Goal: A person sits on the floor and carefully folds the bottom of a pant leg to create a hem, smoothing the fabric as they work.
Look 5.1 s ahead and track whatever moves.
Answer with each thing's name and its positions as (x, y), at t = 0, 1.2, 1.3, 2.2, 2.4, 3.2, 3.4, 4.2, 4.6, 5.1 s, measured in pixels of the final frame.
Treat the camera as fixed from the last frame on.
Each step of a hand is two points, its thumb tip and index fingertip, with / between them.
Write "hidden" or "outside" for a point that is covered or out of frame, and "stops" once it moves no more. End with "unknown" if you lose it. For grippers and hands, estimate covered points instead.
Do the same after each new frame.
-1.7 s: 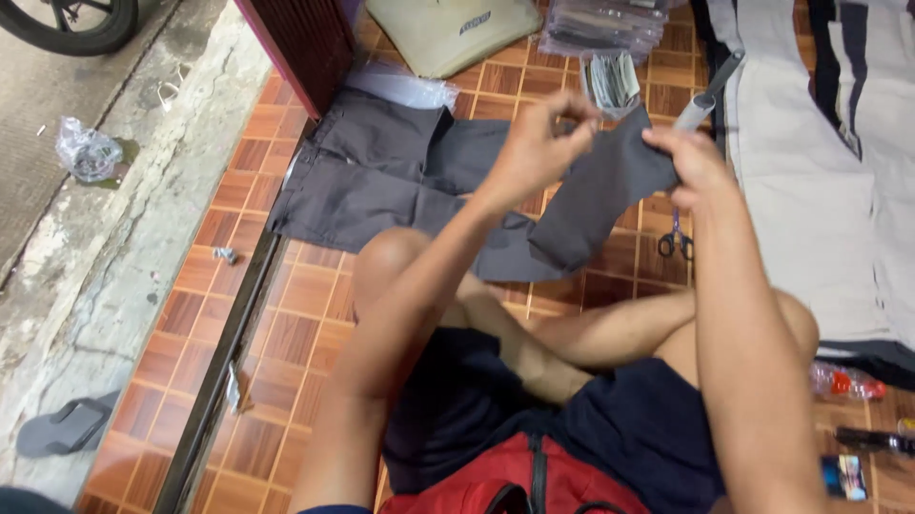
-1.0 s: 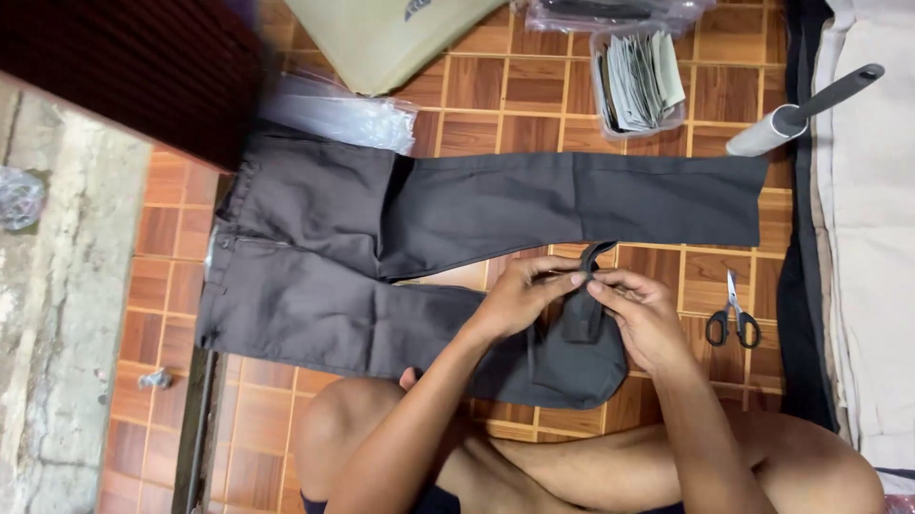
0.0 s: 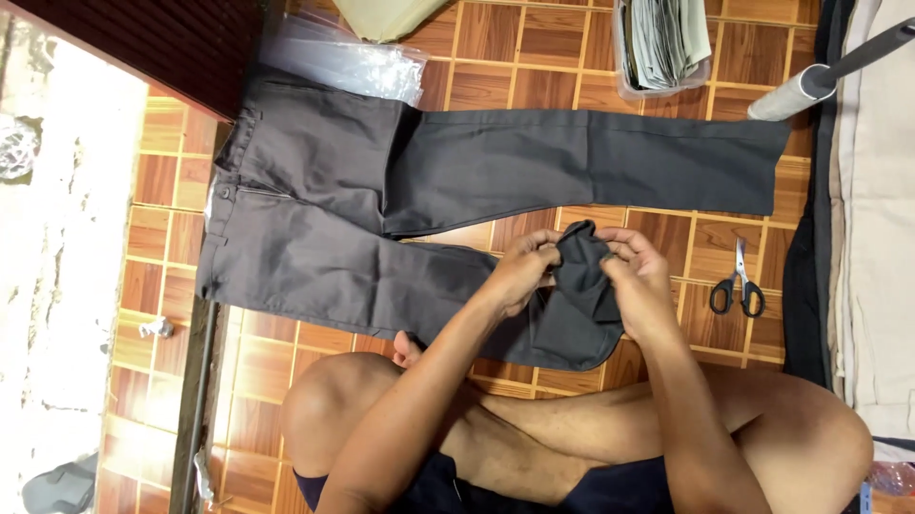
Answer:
left hand: (562, 257)/(575, 244) (591, 262)/(596, 253) (595, 285)/(598, 267) (555, 216)/(571, 220) (571, 230)/(576, 239) (595, 279)/(611, 280) (559, 218)/(584, 216) (592, 279)/(606, 273) (602, 302)/(610, 273) (612, 270)/(610, 259)
right hand: (594, 260)/(594, 232) (651, 238)/(627, 238) (650, 263)/(639, 251) (625, 234)/(635, 236) (653, 235)/(660, 223) (661, 249)/(644, 262) (665, 258)/(634, 259) (688, 266)/(648, 261) (647, 257)/(639, 246) (609, 252)/(637, 226)

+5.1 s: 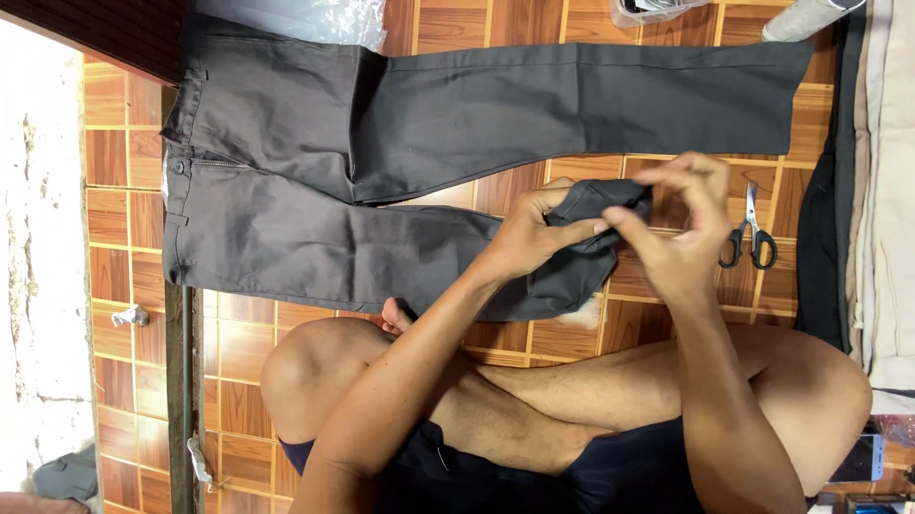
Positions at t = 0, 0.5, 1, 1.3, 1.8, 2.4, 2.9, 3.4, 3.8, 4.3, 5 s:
dark gray trousers: (432, 161) (432, 161) (432, 161) (431, 160) (431, 160) (439, 153) (463, 150) (469, 151) (470, 151) (467, 150) (458, 150)
left hand: (608, 230)/(605, 218) (594, 211)/(593, 186) (568, 178)/(582, 186) (579, 194)/(583, 191) (588, 209)/(574, 177) (598, 207)/(589, 168) (578, 215)/(571, 167) (596, 214)/(586, 183) (605, 218)/(594, 177) (596, 212)/(590, 183) (577, 192)/(577, 202)
right hand: (604, 210)/(635, 177) (613, 194)/(616, 187) (614, 193)/(615, 190) (610, 194)/(612, 191) (601, 200)/(608, 187) (602, 209)/(613, 179) (603, 204)/(620, 177) (605, 197)/(625, 187) (599, 197)/(608, 188) (609, 194)/(612, 185) (610, 199)/(614, 205)

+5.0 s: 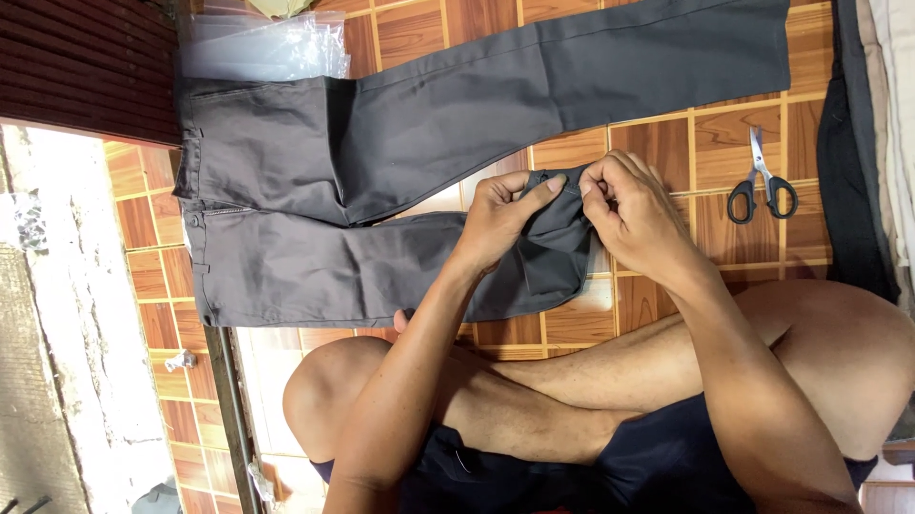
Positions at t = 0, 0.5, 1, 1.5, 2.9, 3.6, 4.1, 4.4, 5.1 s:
left hand: (552, 185)/(555, 194) (549, 185)/(548, 189) (532, 169)/(538, 200) (547, 181)/(553, 191) (560, 210)/(541, 175) (537, 188)/(544, 158) (540, 205)/(544, 172) (559, 242)/(569, 198) (560, 215)/(564, 205)
right hand: (585, 187)/(591, 192) (584, 189)/(582, 199) (577, 199)/(579, 209) (590, 182)/(586, 181) (580, 198)/(582, 177) (574, 233)/(578, 172) (614, 174)/(600, 162) (623, 161)/(606, 165) (601, 170)/(587, 185)

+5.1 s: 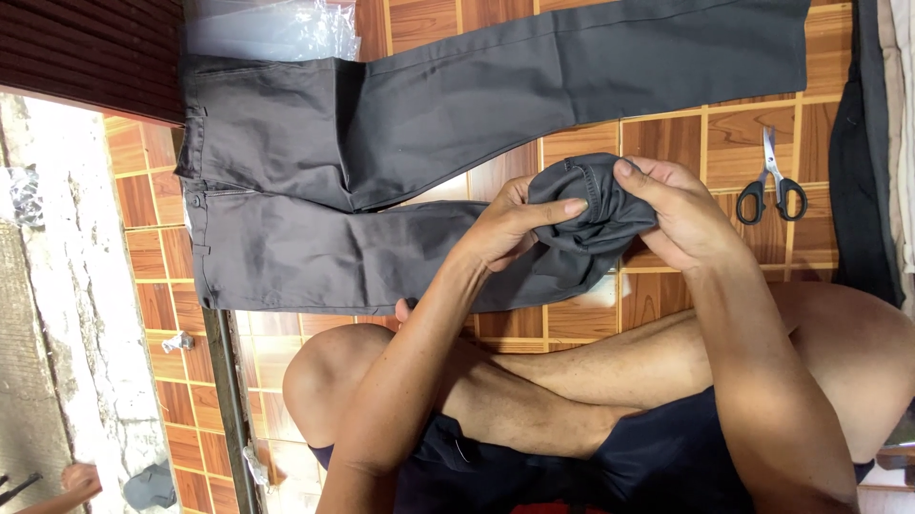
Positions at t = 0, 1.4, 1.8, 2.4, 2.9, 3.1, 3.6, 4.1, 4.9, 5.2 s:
dark gray trousers: (430, 154) (428, 155) (428, 156) (429, 156) (429, 157) (431, 158) (415, 185) (431, 205) (428, 218) (425, 210)
left hand: (576, 206)/(580, 195) (547, 172)/(550, 151) (553, 164)/(560, 163) (566, 188)/(578, 180) (569, 204)/(565, 210) (560, 181)/(573, 184) (529, 202)/(551, 185) (521, 225)/(552, 212) (544, 249)/(553, 241) (554, 246)/(555, 230)
right hand: (620, 160)/(604, 175) (649, 141)/(642, 148) (629, 143)/(639, 144) (637, 135)/(634, 149) (647, 140)/(620, 149) (627, 146)/(620, 155) outside (843, 403)/(848, 396) (882, 471)/(895, 445) (579, 285)/(609, 213)

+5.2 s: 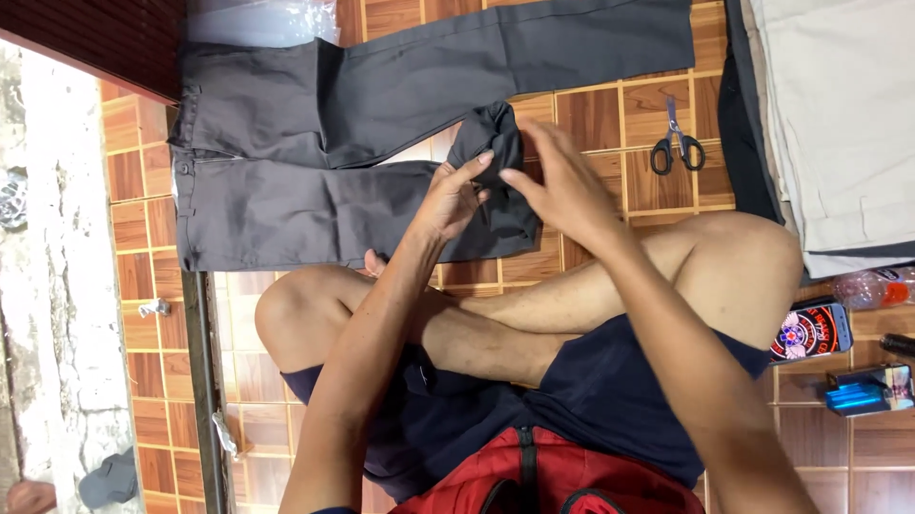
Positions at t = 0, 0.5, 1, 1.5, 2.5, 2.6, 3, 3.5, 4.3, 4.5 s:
dark gray trousers: (390, 127) (396, 106) (399, 76) (402, 80) (401, 92) (399, 91) (392, 83) (398, 94) (403, 85) (403, 85)
left hand: (489, 158)/(491, 150) (480, 115)/(487, 103) (504, 134)/(519, 124) (513, 150)/(522, 147) (477, 102)/(485, 91) (472, 97)/(481, 86) (436, 80)/(461, 62) (477, 148)/(484, 121) (467, 127)/(483, 115) (457, 119)/(479, 112)
right hand: (504, 173)/(522, 119) (545, 101)/(534, 135) (575, 87)/(540, 52) (568, 78)/(537, 63) (506, 144)/(528, 114) (513, 136)/(531, 120) (507, 128)/(526, 103) (537, 120)/(534, 117) (488, 152)/(488, 152) (486, 154)/(506, 139)

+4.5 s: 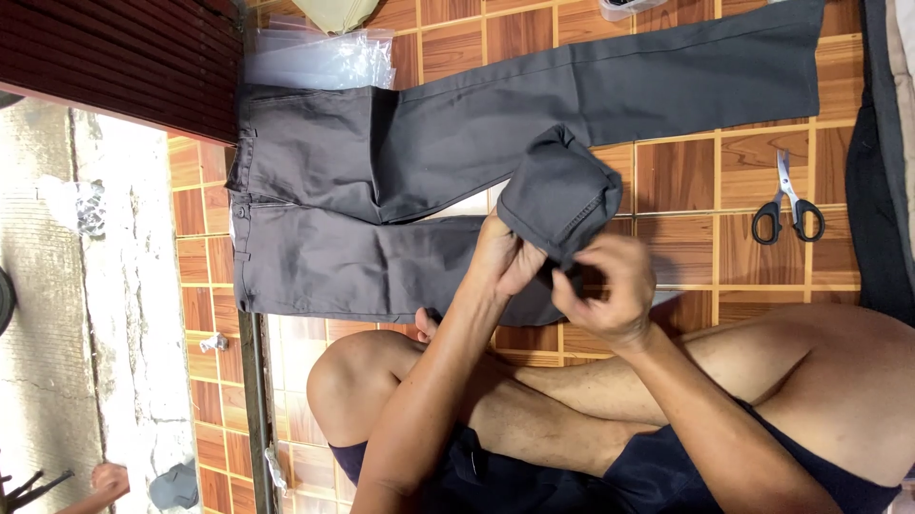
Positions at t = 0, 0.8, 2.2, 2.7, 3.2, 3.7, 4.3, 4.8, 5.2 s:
dark gray trousers: (463, 168) (445, 176) (428, 192) (426, 193) (427, 192) (431, 192) (436, 187) (452, 180) (453, 177)
left hand: (520, 200)/(545, 190) (564, 221)/(570, 201) (554, 269)/(553, 246) (555, 306)/(542, 277) (609, 282)/(590, 268) (609, 268)/(596, 215) (603, 247)/(606, 234) (595, 236)/(602, 242) (581, 232)/(564, 257)
right hand: (558, 265)/(582, 249) (635, 231)/(642, 217) (742, 192)/(726, 199) (680, 231)/(682, 197) (646, 248)/(646, 244) (648, 240)/(641, 236) (631, 250)/(627, 246) (627, 258)/(624, 251) (646, 251)/(641, 249)

